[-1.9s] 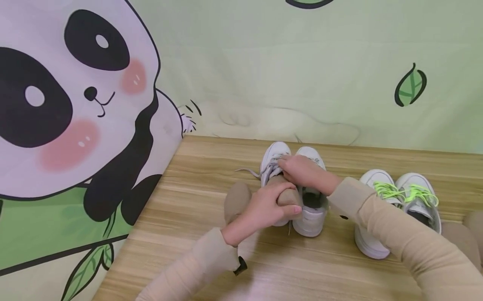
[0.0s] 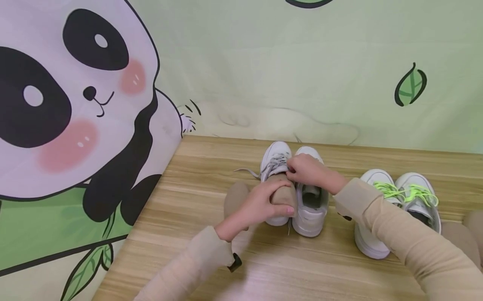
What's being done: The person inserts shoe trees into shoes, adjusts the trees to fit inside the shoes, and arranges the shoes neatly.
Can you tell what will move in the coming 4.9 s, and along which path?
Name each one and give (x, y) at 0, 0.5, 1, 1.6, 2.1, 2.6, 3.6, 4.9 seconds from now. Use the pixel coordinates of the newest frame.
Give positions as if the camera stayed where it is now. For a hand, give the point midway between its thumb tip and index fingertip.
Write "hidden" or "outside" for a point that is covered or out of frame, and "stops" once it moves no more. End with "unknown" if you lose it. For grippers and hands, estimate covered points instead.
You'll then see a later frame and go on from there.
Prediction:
left hand: (286, 195) (284, 194) (284, 193) (283, 193) (282, 190) (285, 185) (280, 183) (277, 184)
right hand: (285, 171) (279, 167) (273, 166) stops

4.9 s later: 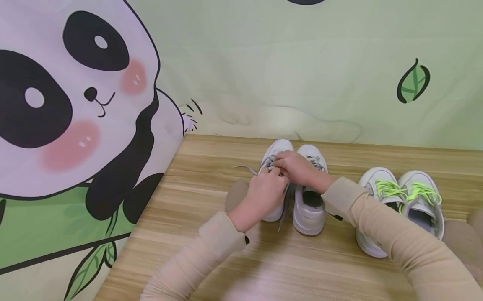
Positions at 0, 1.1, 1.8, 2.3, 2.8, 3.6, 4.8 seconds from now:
white sneaker with grey laces, left foot: (275, 166) (274, 166) (273, 179) stops
left hand: (278, 183) (279, 180) (267, 182) (267, 186) (273, 186) (275, 181) (276, 186)

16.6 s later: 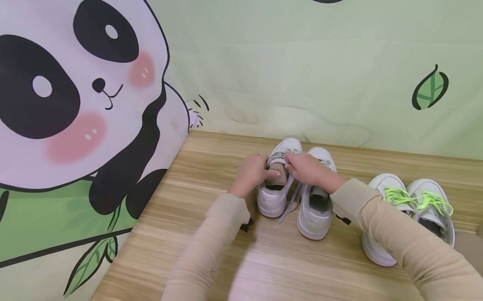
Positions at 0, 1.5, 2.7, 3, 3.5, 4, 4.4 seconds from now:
left hand: (270, 169) (273, 170) (265, 163) (264, 162) (265, 164) (258, 171) (254, 179)
right hand: (281, 165) (281, 166) (281, 168) (280, 168) (281, 170) (289, 168) (295, 170)

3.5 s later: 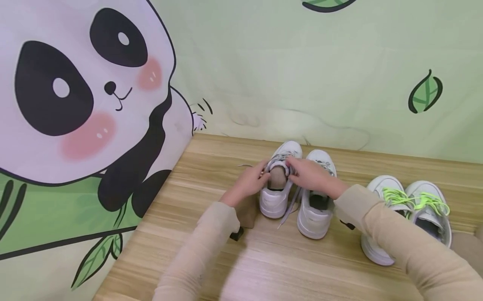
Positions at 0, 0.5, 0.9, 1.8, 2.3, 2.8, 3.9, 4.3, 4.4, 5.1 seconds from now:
left hand: (266, 165) (259, 172) (256, 180) (251, 206) (251, 210) (248, 209) (244, 210) (240, 211) stops
right hand: (282, 170) (289, 168) (296, 171) (306, 179) (308, 176) (308, 174) (308, 172) (308, 174) (308, 175) (313, 190)

